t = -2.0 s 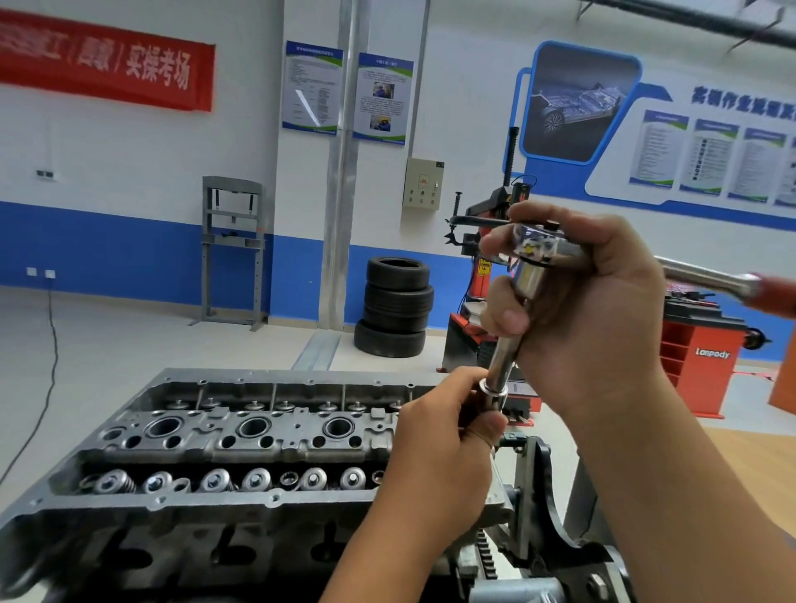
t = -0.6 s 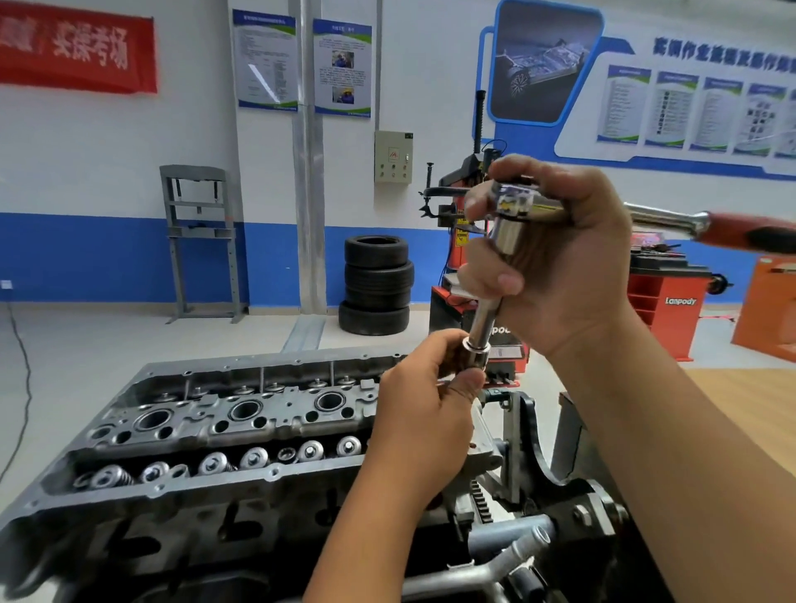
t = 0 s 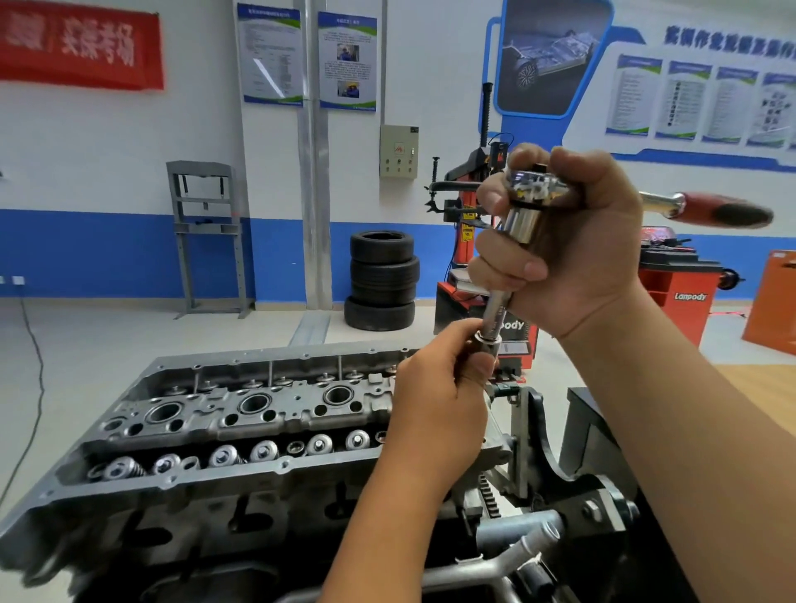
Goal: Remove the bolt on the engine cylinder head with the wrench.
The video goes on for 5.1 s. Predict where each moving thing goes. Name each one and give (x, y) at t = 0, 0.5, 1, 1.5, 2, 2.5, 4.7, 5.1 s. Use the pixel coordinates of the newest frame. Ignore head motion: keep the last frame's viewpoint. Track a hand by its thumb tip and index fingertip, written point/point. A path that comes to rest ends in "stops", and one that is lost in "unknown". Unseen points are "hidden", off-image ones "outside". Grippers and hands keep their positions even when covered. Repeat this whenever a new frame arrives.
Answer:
red-handled ratchet wrench with extension and socket: (557, 193) (551, 190) (521, 189) (537, 191) (551, 189) (531, 190) (497, 235) (543, 236)
left hand: (481, 350)/(504, 328) (481, 354)/(492, 342) (485, 357)/(497, 353) (492, 351)/(502, 345) (497, 347)/(509, 337) (491, 352)/(495, 345) (557, 209)/(575, 162) (545, 172)/(523, 173)
right hand: (548, 165)/(516, 168) (538, 158)/(499, 165) (503, 158)/(467, 168) (521, 152)/(476, 170) (544, 144)/(494, 167) (527, 135)/(468, 185) (446, 284)/(454, 310) (445, 315)/(442, 318)

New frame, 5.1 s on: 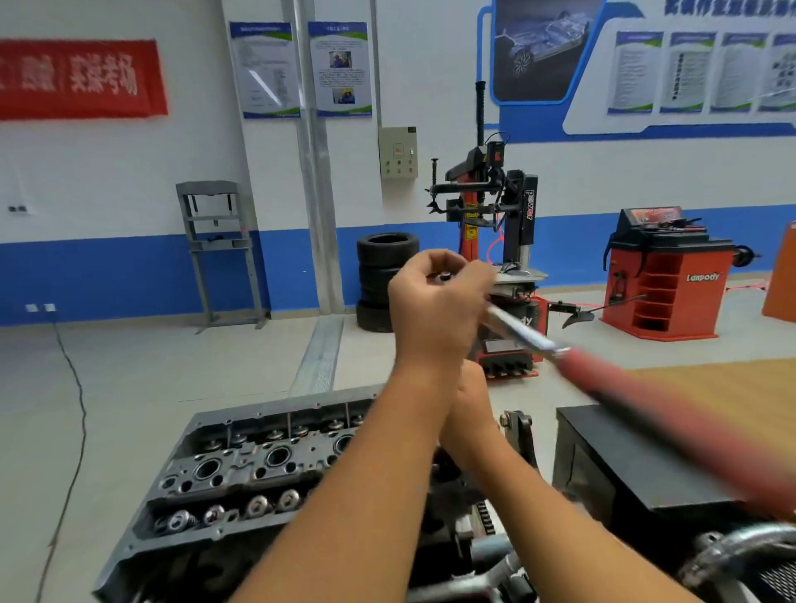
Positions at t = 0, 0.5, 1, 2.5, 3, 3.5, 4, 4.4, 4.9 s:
red-handled ratchet wrench with extension and socket: (500, 318) (526, 315) (527, 294) (470, 277) (484, 284) (490, 263) (458, 299) (472, 294) (458, 299)
left hand: (492, 279)/(475, 278) (537, 273)/(505, 271) (554, 308)/(498, 282) (460, 306)/(478, 341) (476, 323)/(496, 329) (435, 344)/(447, 357) (473, 340)/(484, 377) (469, 337)/(480, 387) (463, 351)/(474, 398)
right hand: (430, 374)/(425, 384) (427, 378)/(450, 397) (584, 372)/(502, 279) (465, 244)/(443, 259) (503, 273)/(517, 271) (420, 251)/(445, 263) (449, 240)/(457, 262) (452, 239)/(455, 261) (441, 233)/(450, 261)

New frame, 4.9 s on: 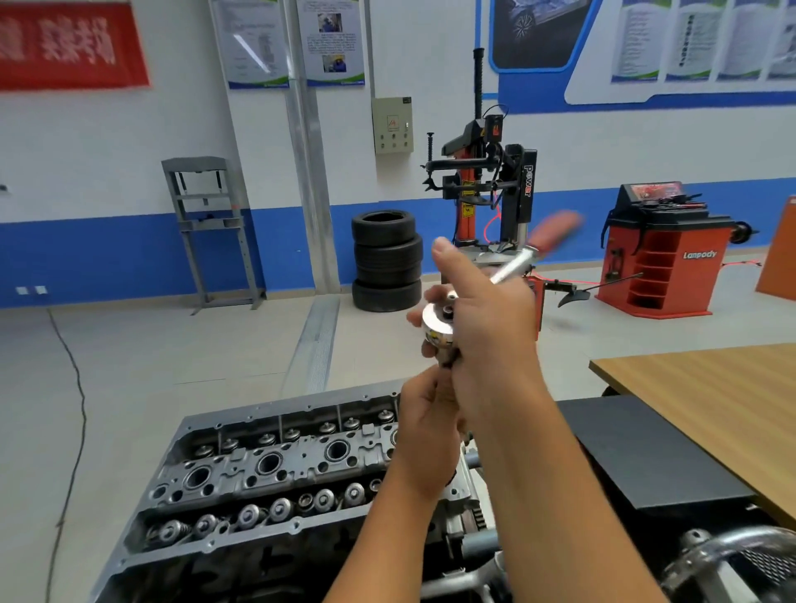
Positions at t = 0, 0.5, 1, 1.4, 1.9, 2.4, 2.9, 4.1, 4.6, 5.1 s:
red-handled ratchet wrench with extension and socket: (448, 312) (447, 310) (445, 311) (442, 313) (431, 311) (453, 312) stops
left hand: (454, 363)/(464, 414) (450, 367)/(462, 416) (451, 371)/(458, 414) (456, 371)/(454, 419) (450, 368)/(456, 415) (461, 362)/(458, 412) (425, 340)/(454, 332) (457, 342)/(478, 377) (456, 344)/(467, 381) (458, 352)/(468, 393)
right hand: (430, 246)/(440, 271) (431, 251)/(439, 271) (434, 253)/(442, 274) (392, 277)/(408, 284) (392, 278)/(407, 285) (411, 275)/(421, 284) (422, 270)/(431, 281) (424, 254)/(435, 283) (424, 247)/(427, 280) (429, 259)/(429, 284)

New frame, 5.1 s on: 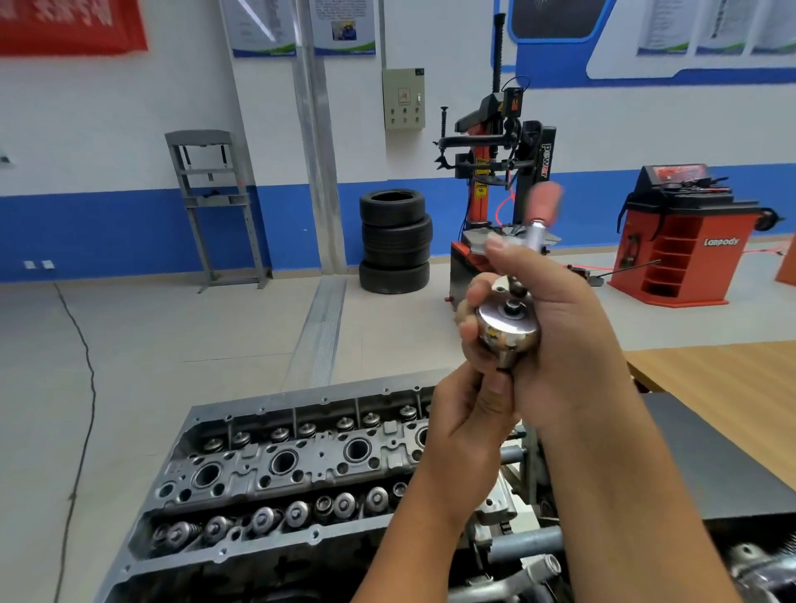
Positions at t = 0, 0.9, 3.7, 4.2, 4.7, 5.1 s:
red-handled ratchet wrench with extension and socket: (514, 302) (538, 314) (567, 328) (567, 342) (561, 354) (592, 345)
left hand: (515, 355)/(521, 401) (500, 359)/(505, 404) (493, 366)/(510, 374) (497, 385)/(512, 378) (490, 411)/(506, 414) (495, 403)/(505, 408)
right hand: (485, 242)/(480, 272) (526, 265)/(504, 283) (469, 310)/(457, 301) (480, 320)/(470, 299) (454, 329)/(477, 305) (493, 321)/(487, 308)

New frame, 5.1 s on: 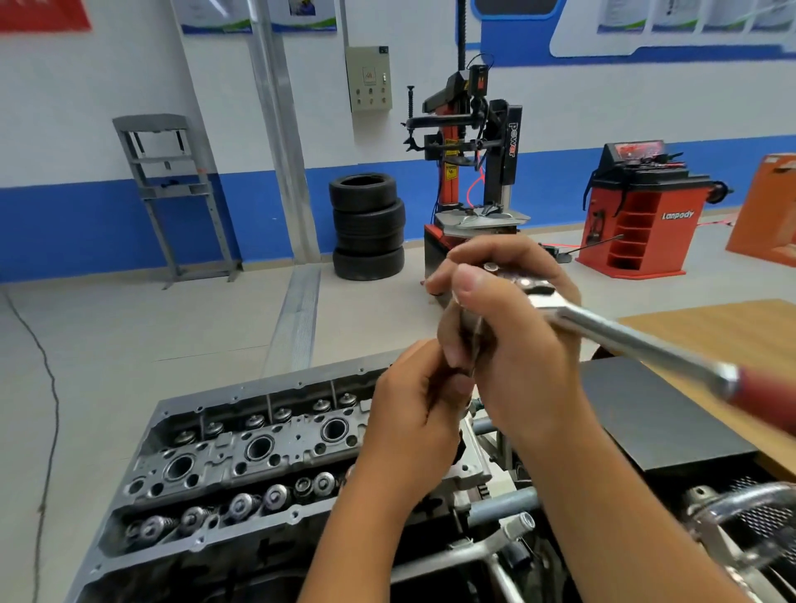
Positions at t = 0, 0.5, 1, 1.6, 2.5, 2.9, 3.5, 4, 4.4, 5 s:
red-handled ratchet wrench with extension and socket: (553, 306) (557, 277) (554, 265) (554, 290) (528, 253) (529, 302) (549, 285) (539, 285) (524, 309) (508, 313)
left hand: (466, 371)/(475, 375) (477, 367)/(494, 369) (484, 375)/(481, 387) (486, 377)/(478, 380) (461, 358)/(473, 368) (463, 373)/(479, 364) (474, 367)/(485, 363) (471, 370)/(473, 379) (461, 372)/(478, 367) (467, 371)/(483, 394)
right hand: (456, 287)/(451, 275) (480, 296)/(457, 269) (484, 283)/(454, 262) (457, 282)/(440, 266) (480, 276)/(436, 262) (435, 283)/(427, 261) (461, 282)/(436, 265) (448, 286)/(423, 263) (432, 288)/(427, 268) (412, 300)/(426, 269)

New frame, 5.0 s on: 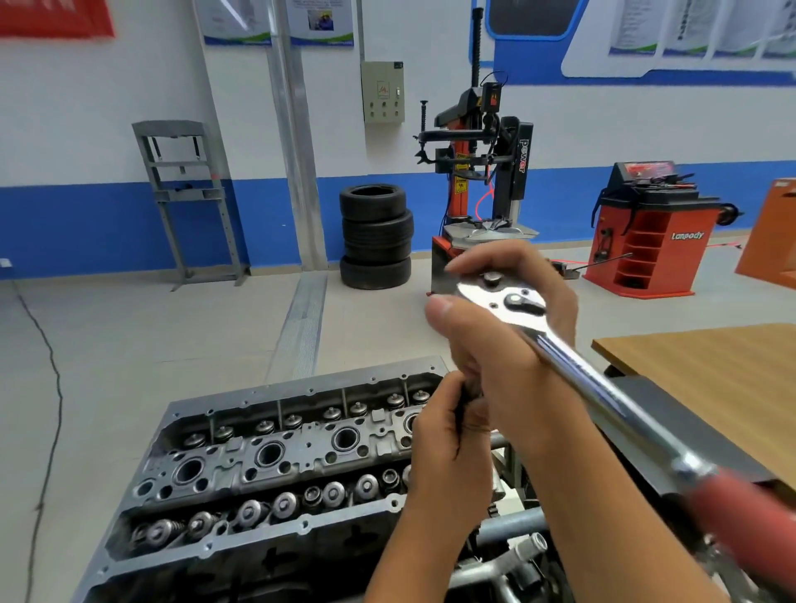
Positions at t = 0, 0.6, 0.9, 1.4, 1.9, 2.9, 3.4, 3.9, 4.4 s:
red-handled ratchet wrench with extension and socket: (532, 326) (529, 323) (578, 302) (570, 280) (562, 281) (530, 312) (548, 283) (529, 282) (534, 290)
left hand: (485, 383)/(502, 407) (484, 393)/(502, 412) (486, 385)/(504, 392) (510, 391)/(511, 391) (503, 392)/(511, 388) (498, 404)/(510, 394) (489, 388)/(503, 388) (481, 384)/(497, 397) (481, 385)/(501, 400)
right hand: (439, 309)/(453, 279) (425, 309)/(440, 280) (491, 299)/(476, 278) (503, 296)/(467, 280) (516, 301)/(473, 283) (540, 302)/(526, 270) (535, 248)/(500, 260) (512, 256)/(484, 279) (506, 253)/(474, 278)

